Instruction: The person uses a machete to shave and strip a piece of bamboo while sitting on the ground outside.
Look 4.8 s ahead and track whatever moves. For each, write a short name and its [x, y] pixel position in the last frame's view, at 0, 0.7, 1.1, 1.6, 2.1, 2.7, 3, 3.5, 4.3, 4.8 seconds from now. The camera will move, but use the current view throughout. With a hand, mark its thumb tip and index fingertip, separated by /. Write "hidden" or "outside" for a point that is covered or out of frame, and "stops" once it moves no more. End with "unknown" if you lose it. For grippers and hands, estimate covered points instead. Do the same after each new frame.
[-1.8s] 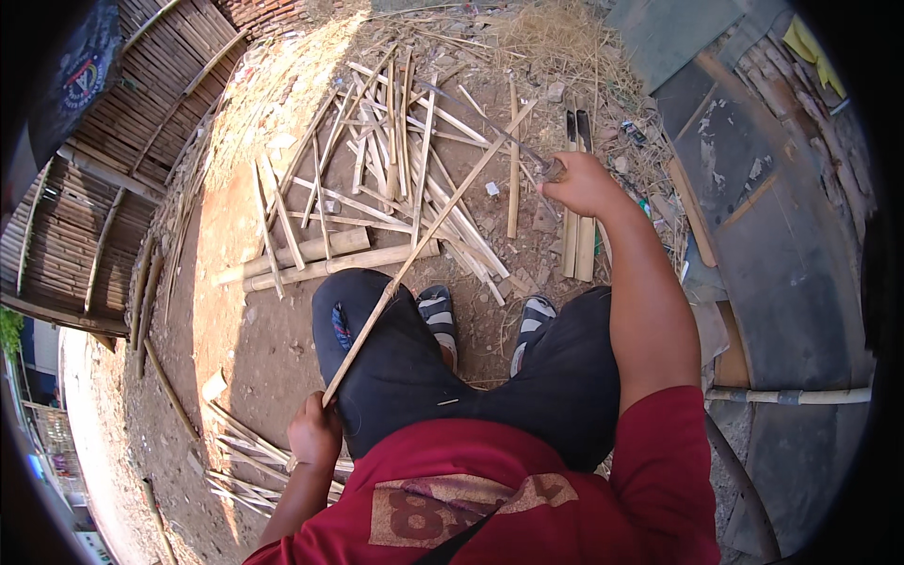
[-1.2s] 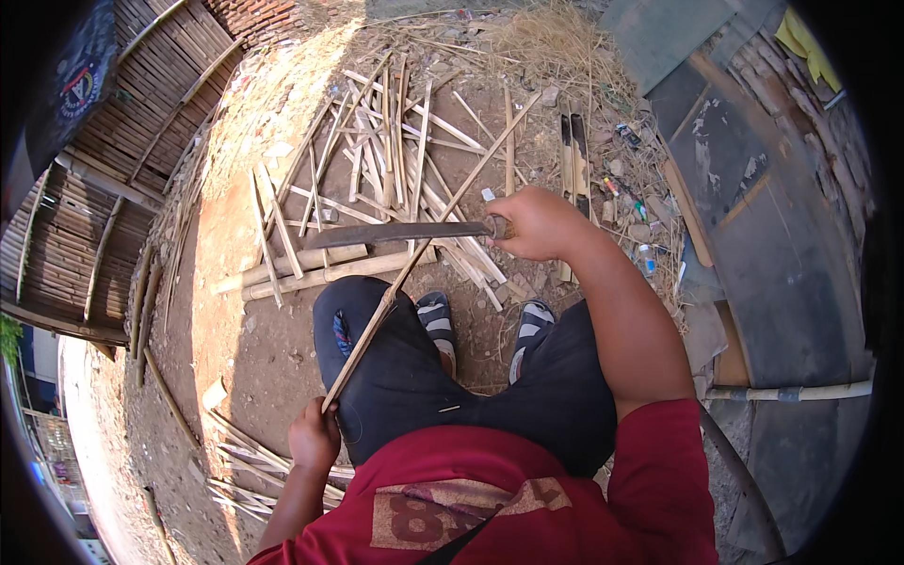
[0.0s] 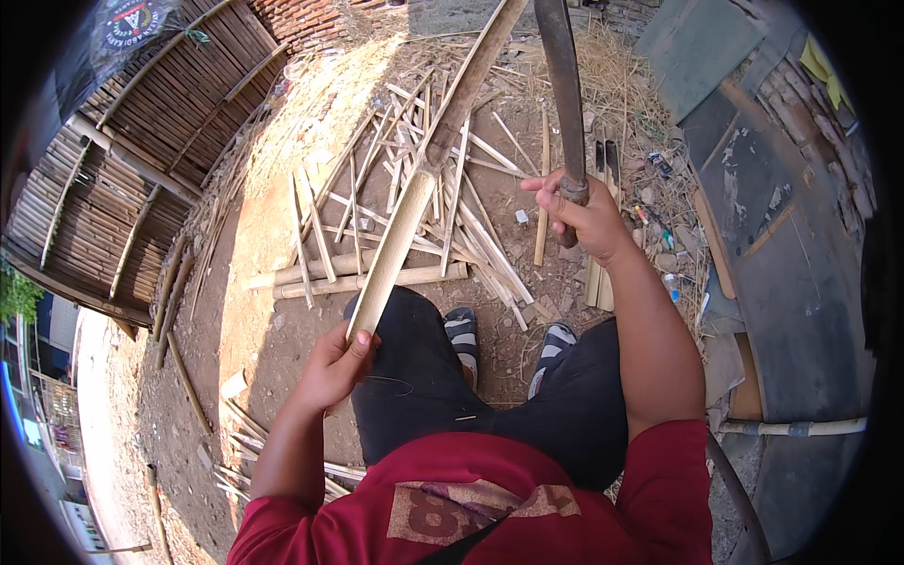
machete with wooden handle: [568, 106] [664, 113] [556, 111] [486, 128] [428, 157] [508, 121] [498, 149] [587, 107] [442, 212] [419, 256]
long split bamboo strip: [425, 172] [421, 115] [398, 114] [367, 123] [315, 146] [369, 199] [340, 264] [345, 317] [402, 272] [405, 296]
left hand: [368, 332]/[376, 344] [378, 124]/[456, 153] [362, 106]/[434, 116] [386, 157]/[420, 164] [367, 185]/[389, 183] [316, 258]/[260, 227] [297, 293]/[282, 238] [287, 348]/[282, 338] [366, 391]/[352, 403] [365, 395]/[343, 401]
right hand: [541, 194]/[546, 196] [586, 165]/[591, 174] [516, 230]/[520, 220] [480, 236]/[483, 226] [449, 253]/[455, 236] [513, 245]/[530, 229] [531, 278]/[547, 258] [596, 203]/[601, 193] [495, 255]/[501, 234] [490, 273]/[492, 246]

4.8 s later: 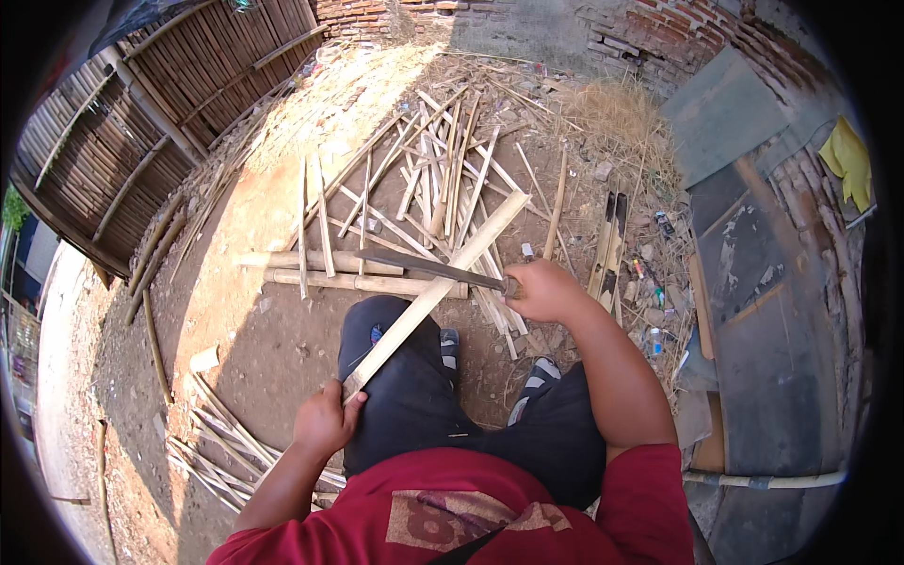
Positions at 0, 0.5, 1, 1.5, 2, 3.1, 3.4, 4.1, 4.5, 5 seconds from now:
machete with wooden handle: [444, 270] [540, 193] [466, 249] [489, 165] [426, 153] [469, 231] [475, 224] [433, 311] [429, 287] [558, 170]
long split bamboo strip: [421, 307] [377, 219] [430, 231] [359, 166] [366, 194] [412, 300] [407, 290] [419, 296] [412, 296] [449, 275]
left hand: [363, 397]/[338, 399] [369, 361]/[347, 371] [437, 358]/[405, 338] [364, 301]/[358, 307] [343, 313]/[336, 334] [371, 366]/[344, 376] [370, 362]/[342, 375] [372, 365]/[344, 376] [370, 370]/[344, 382] [351, 373]/[317, 345]
right hand: [510, 301]/[515, 275] [501, 234]/[497, 243] [446, 276]/[416, 293] [448, 223]/[449, 235] [442, 235]/[456, 226] [518, 280]/[518, 259] [516, 277]/[526, 255] [506, 311]/[516, 287] [498, 309]/[504, 279] [486, 228]/[499, 228]

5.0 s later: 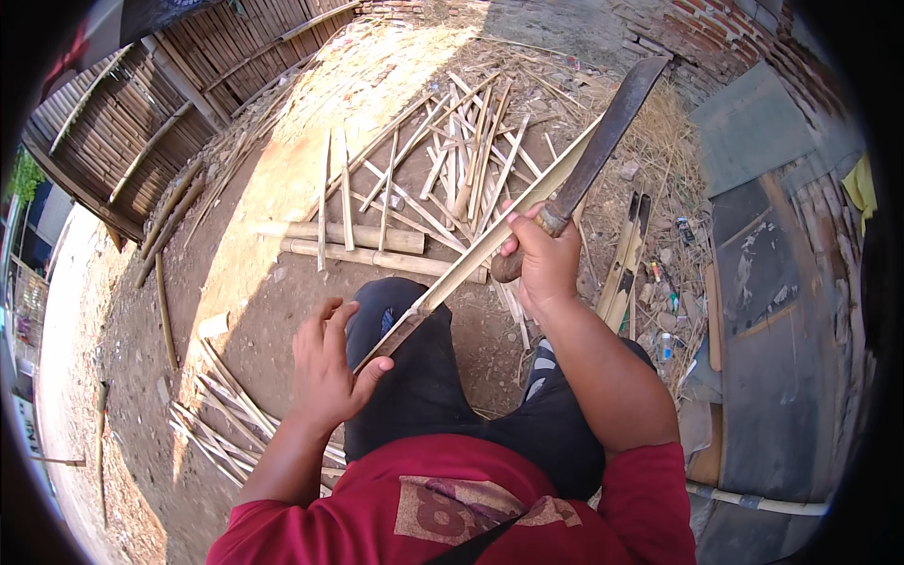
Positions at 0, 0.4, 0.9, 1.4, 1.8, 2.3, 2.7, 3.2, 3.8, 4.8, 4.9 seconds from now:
machete with wooden handle: [590, 162] [646, 122] [601, 84] [656, 96] [688, 98] [475, 260] [464, 253] [457, 289] [525, 202] [468, 280] [472, 266]
long split bamboo strip: [473, 257] [512, 176] [538, 140] [553, 147] [519, 138] [461, 245] [464, 262] [464, 272] [466, 262] [470, 268] [470, 268]
left hand: [366, 349]/[333, 319] [374, 480]/[368, 470] [392, 447]/[384, 448] [344, 359]/[338, 355] [379, 269]/[353, 237] [387, 337]/[363, 334] [391, 341]/[361, 345] [386, 342]/[358, 351] stops
right hand: [515, 213]/[527, 215] [582, 133]/[593, 136] [557, 119]/[564, 117] [575, 120]/[586, 119] [589, 96]/[605, 101] [541, 287]/[556, 270] [534, 283]/[546, 269] [532, 299]/[538, 281] [563, 270]/[570, 248] [545, 293]/[550, 260] [541, 297]/[544, 262]

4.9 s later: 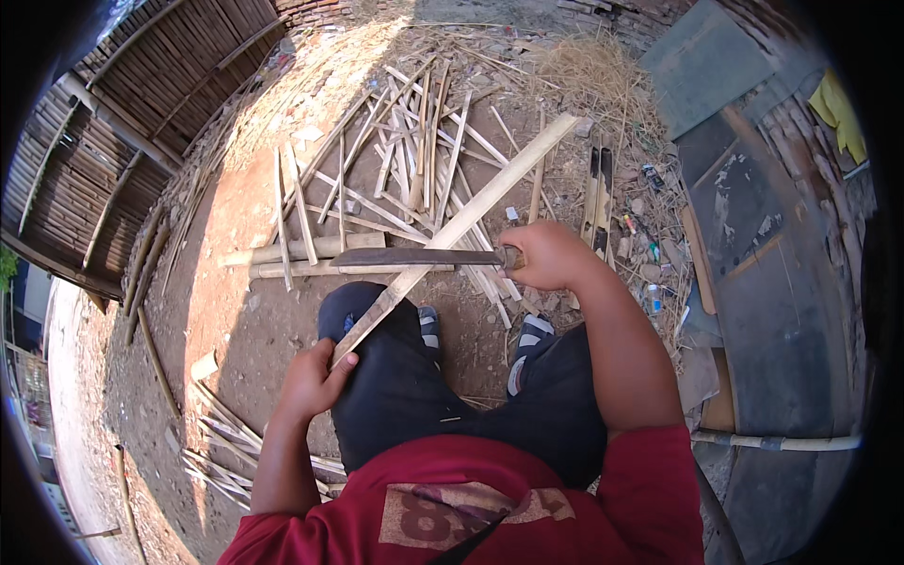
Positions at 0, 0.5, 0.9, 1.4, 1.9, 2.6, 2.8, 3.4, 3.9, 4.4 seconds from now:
machete with wooden handle: [431, 257] [478, 186] [435, 253] [464, 187] [470, 175] [488, 170] [464, 197] [491, 175] [505, 159] [473, 189]
long split bamboo strip: [428, 260] [428, 252] [427, 253] [414, 259] [421, 251] [421, 260] [419, 264] [417, 280] [419, 280] [424, 258]
left hand: [354, 354]/[331, 365] [357, 355]/[333, 367] [360, 358]/[334, 369] [358, 355]/[333, 364] [356, 353]/[330, 365] [360, 356]/[333, 365] [357, 359]/[330, 366] [318, 413]/[298, 417] [331, 406]/[310, 409] [342, 376]/[322, 380]
right hand: [508, 276]/[507, 238] [537, 236]/[540, 210] [518, 265]/[517, 241] [516, 240]/[523, 219] [521, 237]/[527, 215] [530, 237]/[535, 212] [526, 245]/[531, 215] [549, 225]/[554, 200] [555, 219]/[559, 195] [536, 234]/[541, 210]

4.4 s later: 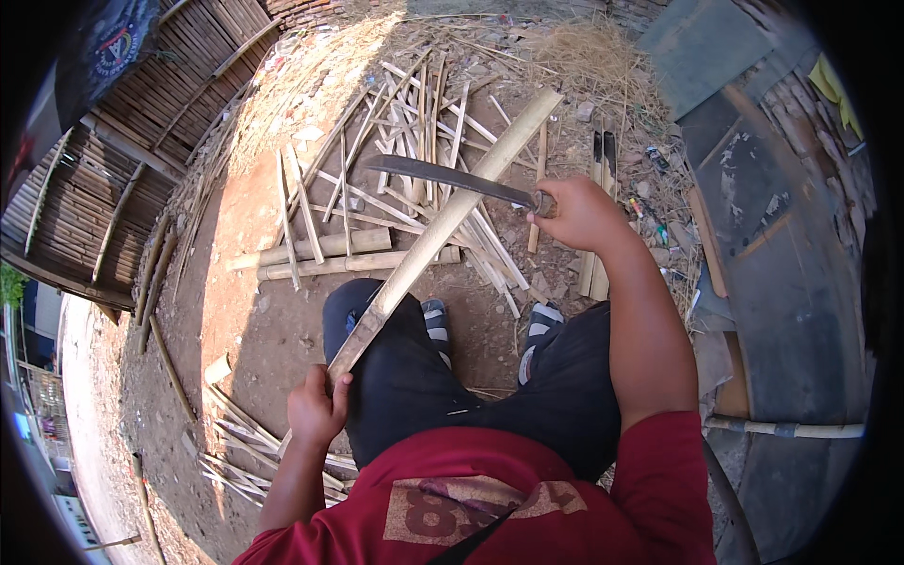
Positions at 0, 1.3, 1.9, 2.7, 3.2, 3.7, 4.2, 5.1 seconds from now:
machete with wooden handle: [463, 181] [426, 235] [425, 235] [467, 173] [441, 199] [433, 207] [444, 182] [434, 206]
long split bamboo strip: [421, 253] [432, 238] [425, 247] [420, 250] [412, 250] [414, 258] [410, 247] [421, 249]
left hand: [347, 375]/[328, 381] [365, 339]/[337, 342] [358, 338]/[334, 341] [350, 348]/[326, 349] [337, 360]/[315, 362] [330, 372]/[318, 371] [332, 376]/[327, 377] [327, 383]/[324, 383]
right hand: [530, 221]/[534, 197] [508, 248]/[511, 222] [511, 247]/[510, 226] [538, 213]/[539, 194] [526, 219]/[531, 199] [525, 228]/[517, 201] [520, 227]/[519, 205] [513, 230]/[518, 206]

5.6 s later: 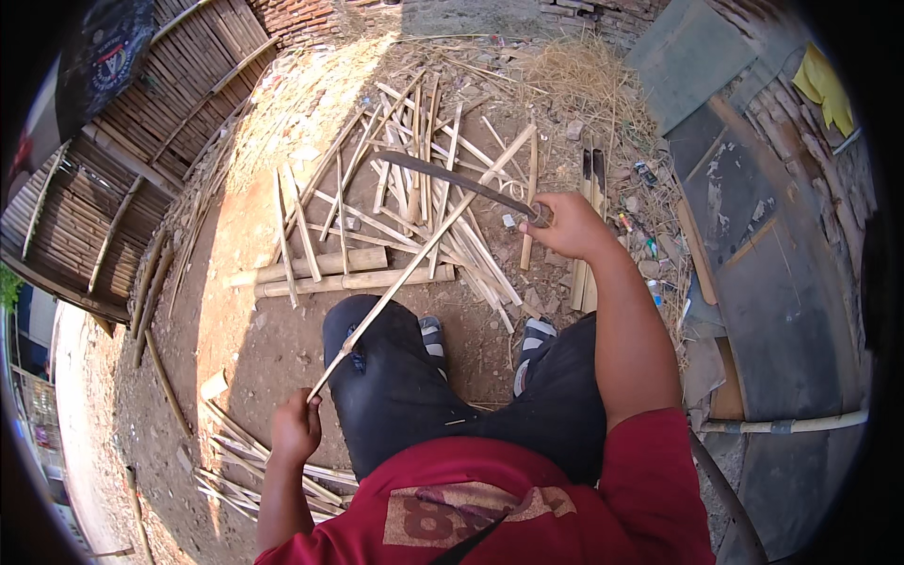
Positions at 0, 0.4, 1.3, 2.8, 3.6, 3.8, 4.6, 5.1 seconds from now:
machete with wooden handle: [463, 182] [466, 181] [450, 187] [436, 200] [472, 169] [452, 190] [438, 210] [457, 154]
long split bamboo strip: [412, 266] [409, 258] [382, 221] [393, 237] [387, 248] [397, 250] [390, 251] [399, 237]
left hand: [317, 398]/[315, 398] [311, 396]/[309, 396] [305, 383]/[308, 390] [301, 388]/[302, 396] [282, 388]/[282, 396] [289, 392]/[290, 401] [292, 394]/[293, 402] [304, 384]/[306, 393]
right hand: [520, 238]/[527, 220] [530, 233]/[531, 212] [521, 221]/[531, 187] [525, 225]/[532, 208] [552, 207]/[558, 192] [542, 209]/[547, 194] [527, 220]/[533, 207] [536, 210]/[548, 196]

